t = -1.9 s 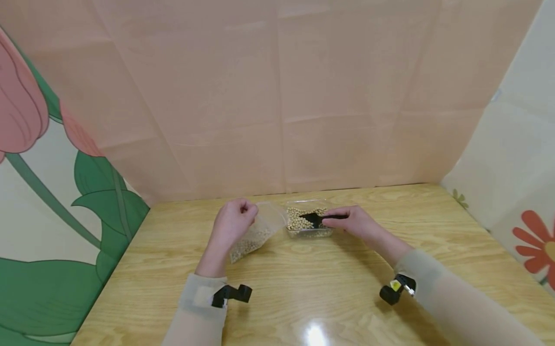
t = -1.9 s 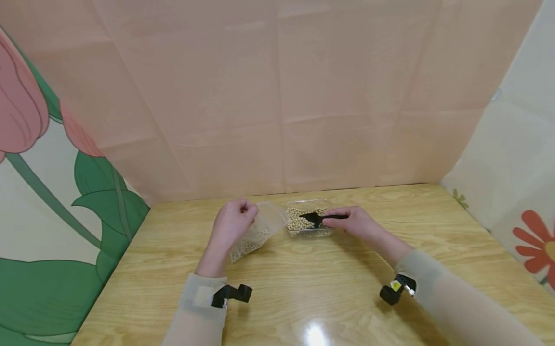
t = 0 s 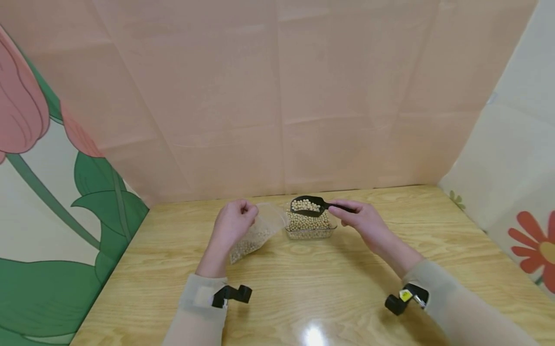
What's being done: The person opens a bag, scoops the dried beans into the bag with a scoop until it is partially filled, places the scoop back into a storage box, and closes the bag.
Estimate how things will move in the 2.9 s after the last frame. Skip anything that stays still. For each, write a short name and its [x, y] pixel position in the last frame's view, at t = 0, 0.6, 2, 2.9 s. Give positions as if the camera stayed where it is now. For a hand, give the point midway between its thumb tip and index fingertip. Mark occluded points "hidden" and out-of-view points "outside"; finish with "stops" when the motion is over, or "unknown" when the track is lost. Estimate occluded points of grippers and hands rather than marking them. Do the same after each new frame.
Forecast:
black plastic scoop: [318, 206] [297, 209] [285, 209] [311, 200]
right hand: [340, 206] [318, 208] [301, 207] [328, 200]

